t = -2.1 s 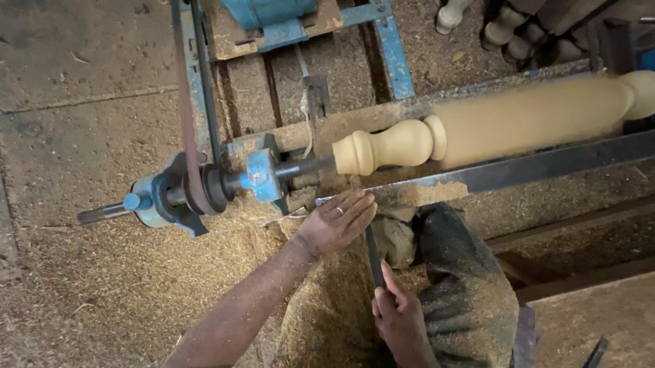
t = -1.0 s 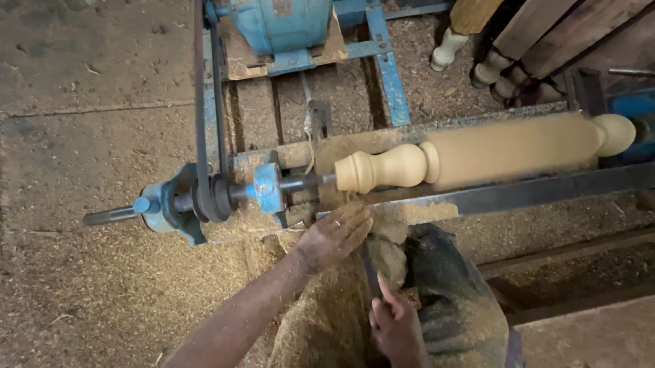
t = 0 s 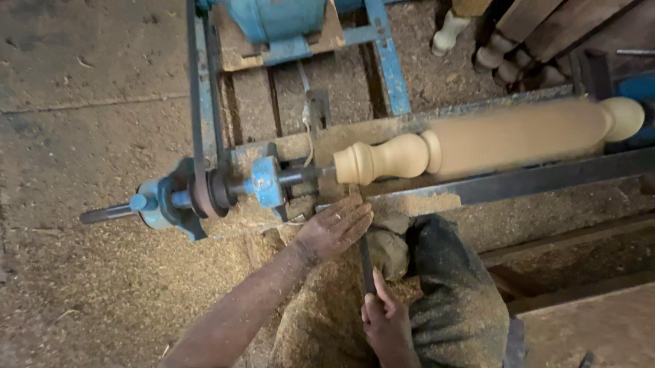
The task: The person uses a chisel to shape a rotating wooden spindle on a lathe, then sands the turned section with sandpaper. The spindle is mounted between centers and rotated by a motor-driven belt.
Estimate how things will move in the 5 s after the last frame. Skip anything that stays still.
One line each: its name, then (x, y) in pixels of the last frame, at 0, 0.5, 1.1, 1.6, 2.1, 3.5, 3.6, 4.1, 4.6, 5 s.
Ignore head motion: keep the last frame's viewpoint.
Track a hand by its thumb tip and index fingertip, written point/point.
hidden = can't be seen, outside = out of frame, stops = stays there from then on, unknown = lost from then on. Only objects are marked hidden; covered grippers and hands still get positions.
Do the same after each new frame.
long flat steel chisel: (365, 262) (369, 263) (371, 259) (370, 254) (369, 245) (538, 353) stops
reddish sandpaper strip: (515, 346) (515, 346) (515, 346) (515, 346) (515, 346) (515, 346) (515, 346) (515, 353) outside (371, 269)
left hand: (350, 234)/(370, 214) (348, 249)/(371, 212) (345, 246)/(367, 209) (345, 241)/(360, 205) (334, 230)/(354, 202) (318, 296)/(339, 274) (290, 274)/(298, 243) (313, 284)/(310, 251) (320, 303)/(309, 274) (347, 273)/(345, 245)
right hand: (367, 299)/(372, 273) (371, 295)/(375, 268) (376, 290)/(381, 263) (378, 284)/(378, 256) (384, 280)/(378, 251) outside outside outside/(495, 367) outside (380, 323)/(391, 294)

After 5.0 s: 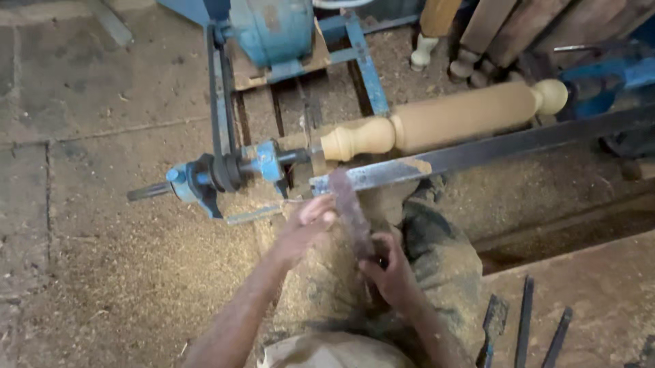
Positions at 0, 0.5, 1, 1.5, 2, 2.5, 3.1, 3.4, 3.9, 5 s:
reddish sandpaper strip: (351, 215) (395, 250) (387, 213) (377, 175) (375, 172) (376, 170) (380, 173) (378, 172) (378, 168) (382, 166)
left hand: (329, 215)/(329, 199) (375, 163)/(369, 162) (365, 121)/(360, 112) (378, 120)/(384, 122) (374, 117)/(389, 119) (377, 116)/(389, 117) (374, 119)/(387, 119) (363, 126)/(374, 126) (375, 116)/(390, 117) (373, 121)/(378, 121)
right hand: (365, 263)/(373, 240) (398, 229)/(393, 215) (396, 176)/(385, 170) (385, 152)/(375, 147) (385, 150)/(375, 146) (383, 148)/(373, 143) (385, 147)/(374, 143) (386, 147)/(376, 143) (390, 148)/(380, 144) (396, 146)/(386, 142)

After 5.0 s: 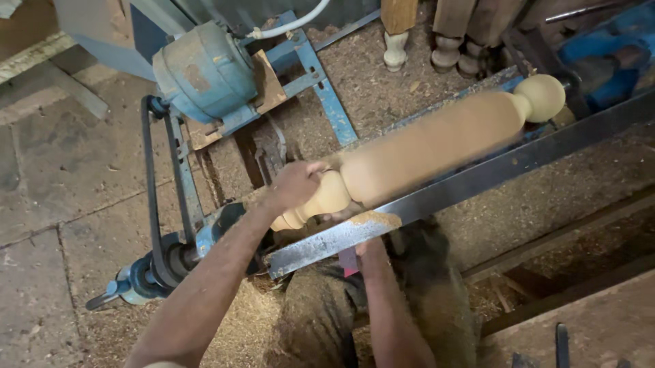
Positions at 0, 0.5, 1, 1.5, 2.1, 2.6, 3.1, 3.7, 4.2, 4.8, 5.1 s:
reddish sandpaper strip: (345, 220) (349, 219) (348, 218) (351, 216) (349, 217) (340, 221) (339, 287) (343, 193) (327, 221) (350, 218) (350, 219)
left hand: (318, 177)/(327, 172) (330, 176)/(342, 166) (326, 180)/(341, 170) (332, 175)/(343, 164) (331, 173)/(342, 164) (323, 168)/(341, 166) (294, 184)/(299, 156) (337, 176)/(338, 180) (318, 193)/(323, 189) (350, 180)/(343, 173) (352, 180)/(344, 177)
right hand: (358, 191)/(348, 187) (359, 192)/(349, 189) (358, 190)/(348, 189) (361, 195)/(351, 193) (361, 195)/(350, 195) (357, 207)/(345, 208) (362, 294)/(361, 292) (344, 227)/(349, 195) (334, 246)/(331, 219) (354, 201)/(358, 208) (354, 201)/(356, 193)

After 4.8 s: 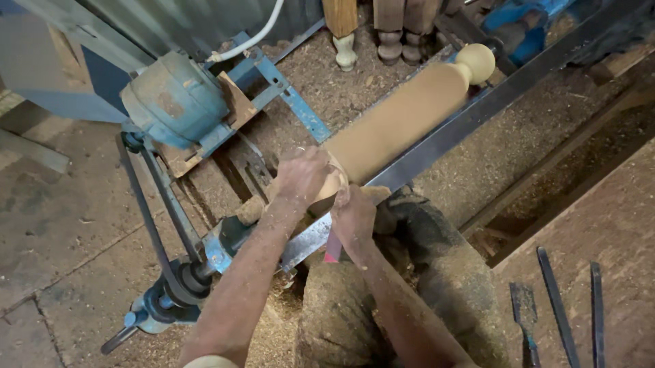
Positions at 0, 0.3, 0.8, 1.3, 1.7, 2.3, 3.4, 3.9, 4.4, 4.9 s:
reddish sandpaper strip: (340, 204) (341, 204) (343, 205) (342, 207) (335, 206) (344, 188) (339, 189) (343, 208) (340, 204) (343, 192)
left hand: (333, 170)/(325, 165) (335, 169)/(328, 168) (335, 175)/(331, 171) (339, 180)/(331, 173) (315, 191)/(312, 177) (327, 165)/(322, 157) (330, 170)/(325, 160) (322, 196)/(319, 190) (327, 188)/(326, 183) (328, 172)/(325, 167)
right hand: (341, 188)/(345, 195) (341, 186)/(341, 180) (348, 186)/(343, 173) (350, 191)/(350, 196) (347, 225)/(344, 203) (347, 212)/(351, 186) (341, 214)/(345, 191) (354, 221)/(356, 211) (344, 216)/(346, 197) (346, 213)/(347, 193)

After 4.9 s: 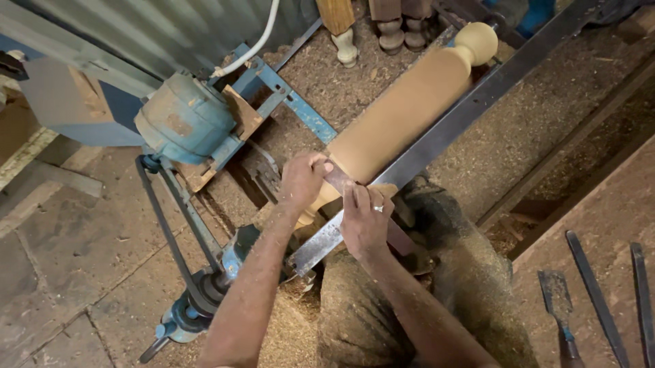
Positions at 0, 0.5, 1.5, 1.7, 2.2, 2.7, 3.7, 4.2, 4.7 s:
reddish sandpaper strip: (346, 185) (345, 185) (354, 201) (351, 201) (352, 199) (353, 195) (342, 177) (340, 181) (338, 205)
left hand: (329, 167)/(325, 162) (330, 162)/(327, 160) (333, 167)/(330, 160) (334, 162)/(331, 159) (340, 169)/(338, 162) (339, 179)/(333, 167) (331, 165)/(323, 157) (327, 165)/(317, 165) (321, 185)/(317, 188)
right hand: (351, 206)/(349, 185) (347, 211)/(349, 181) (348, 187)/(353, 192) (349, 184)/(353, 186) (352, 180)/(347, 172) (353, 196)/(356, 194) (347, 201)/(344, 179) (347, 203)/(344, 177) (349, 219)/(345, 204)

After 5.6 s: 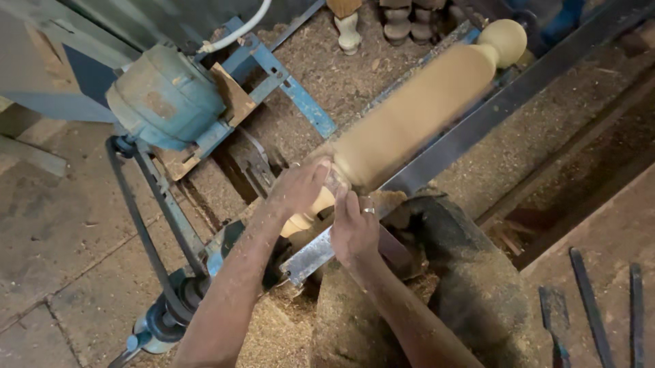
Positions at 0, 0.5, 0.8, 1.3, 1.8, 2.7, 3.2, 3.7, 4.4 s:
reddish sandpaper strip: (343, 190) (339, 190) (340, 184) (332, 199) (340, 206) (343, 209) (345, 187) (344, 182) (333, 195)
right hand: (342, 216)/(344, 184) (340, 212)/(343, 182) (341, 208)/(346, 179) (336, 221)/(333, 196) (338, 217)/(337, 189) (342, 224)/(342, 194) (350, 218)/(352, 190) (347, 214)/(349, 178) (341, 217)/(336, 195)

